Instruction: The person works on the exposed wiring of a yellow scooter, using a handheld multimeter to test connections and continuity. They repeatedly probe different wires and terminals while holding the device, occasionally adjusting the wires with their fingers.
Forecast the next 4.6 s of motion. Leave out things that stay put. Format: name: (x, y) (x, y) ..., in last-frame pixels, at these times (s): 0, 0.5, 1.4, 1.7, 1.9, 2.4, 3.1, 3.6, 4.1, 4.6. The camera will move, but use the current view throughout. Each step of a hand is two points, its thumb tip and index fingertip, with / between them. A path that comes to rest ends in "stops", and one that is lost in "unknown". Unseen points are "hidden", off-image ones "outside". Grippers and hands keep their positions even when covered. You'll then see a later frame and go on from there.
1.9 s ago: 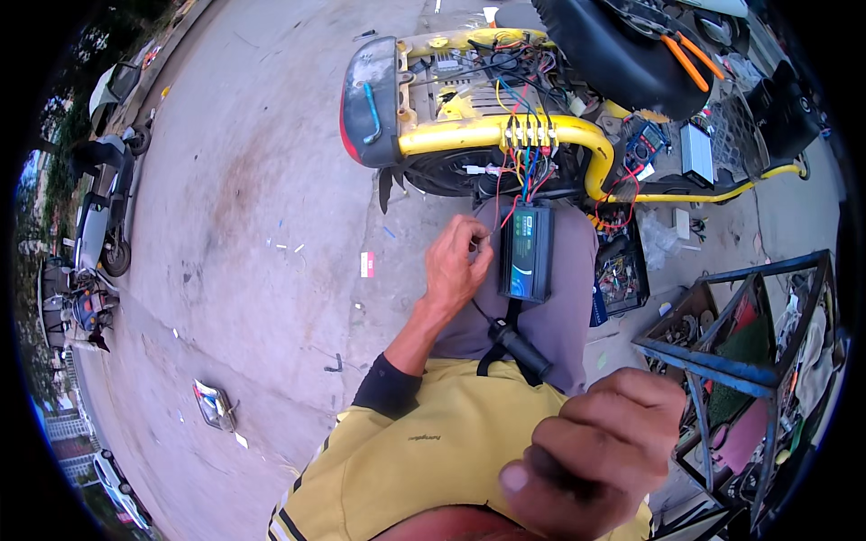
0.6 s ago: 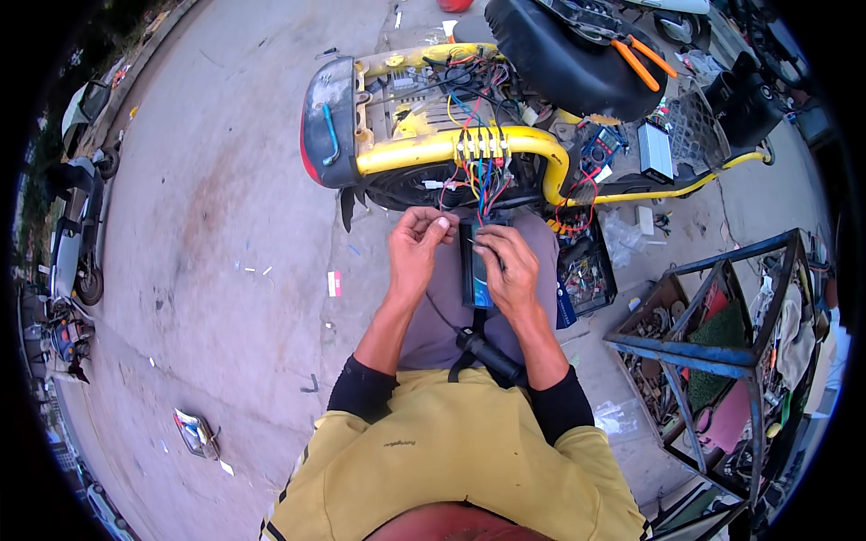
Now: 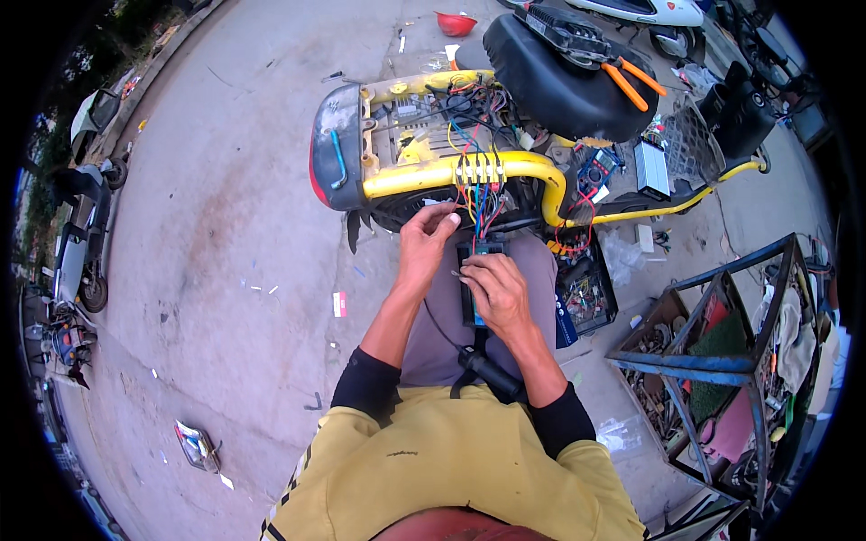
bundle of colored wires with connectors: (472, 210) (471, 208) (476, 207) (479, 207) (478, 207) (481, 206) (483, 206) (484, 207) (481, 208) (503, 190)
left hand: (455, 216)/(456, 208) (445, 220)/(446, 217) (460, 199)/(465, 196) (472, 204)/(470, 200) (469, 205)/(468, 199) (472, 201)/(473, 202) (480, 206)/(479, 201) (490, 210)/(490, 198) (473, 219)/(476, 200) (499, 214)/(501, 202)

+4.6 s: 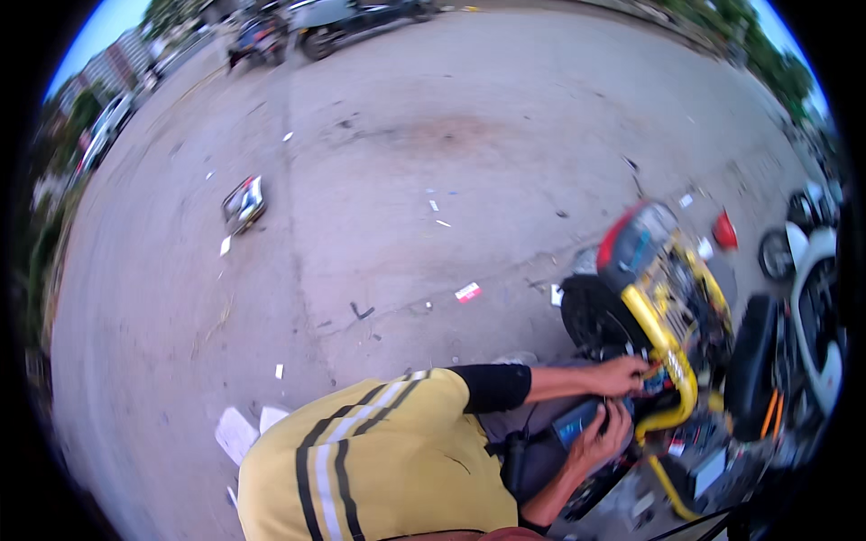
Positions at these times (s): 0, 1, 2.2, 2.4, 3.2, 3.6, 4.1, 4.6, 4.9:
bundle of colored wires with connectors: (654, 379) (646, 382) (627, 368) (629, 367) (623, 366) (628, 364) (625, 367) stops
left hand: (637, 388)/(645, 383) (643, 397)/(644, 383) (607, 360)/(608, 359) (622, 356)/(627, 355) (628, 357)/(611, 372) (616, 341)/(616, 349) (600, 352)/(603, 354) (629, 362)/(626, 366) (628, 364)/(622, 370)
right hand: (606, 409)/(611, 403) (597, 407)/(605, 402) (587, 404)/(600, 402) stops

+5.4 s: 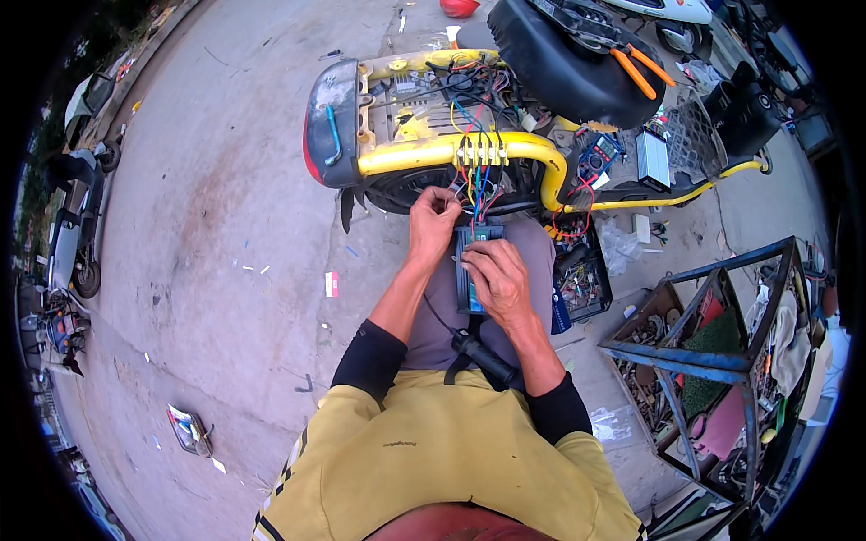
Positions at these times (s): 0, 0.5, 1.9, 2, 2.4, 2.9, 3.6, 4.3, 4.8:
left hand: (455, 202)/(455, 201) (464, 188)/(465, 187) (451, 202)/(447, 194) (451, 203)/(445, 195) (453, 206)/(441, 197) (442, 198)/(436, 193) (443, 196)/(442, 187) (467, 217)/(462, 221) (463, 208)/(456, 219)

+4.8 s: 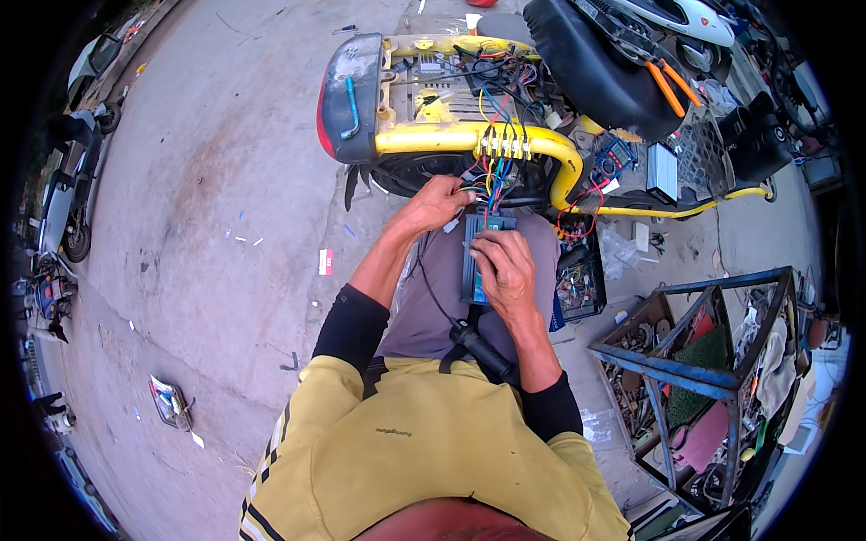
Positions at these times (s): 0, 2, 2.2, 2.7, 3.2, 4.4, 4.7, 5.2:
black and blue controller box: (486, 261) (495, 271) (497, 274) (493, 268) (494, 273) (484, 260) stops
left hand: (474, 197)/(464, 207) (482, 227)/(476, 221) (484, 229)/(475, 224) (477, 234)/(469, 230) (475, 236)/(470, 233) (451, 236)/(449, 232) (447, 234)/(449, 234) (455, 230)/(455, 232)
right hand: (476, 252)/(478, 244) (485, 221)/(487, 209) (486, 222)/(488, 209) (488, 222)/(490, 209) (491, 226)/(493, 218) (468, 243)/(469, 233) (468, 250)/(466, 235) (478, 253)/(500, 223)

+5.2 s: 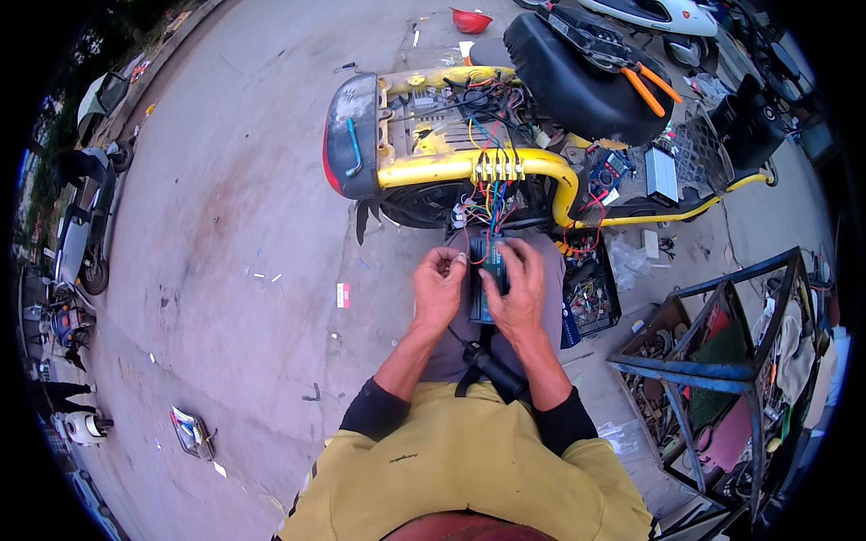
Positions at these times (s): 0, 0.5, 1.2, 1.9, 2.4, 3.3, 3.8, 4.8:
left hand: (461, 256)/(461, 257) (474, 258)/(474, 258) stops
right hand: (484, 275)/(502, 244) (471, 300)/(515, 247) (475, 298)/(515, 249) unknown

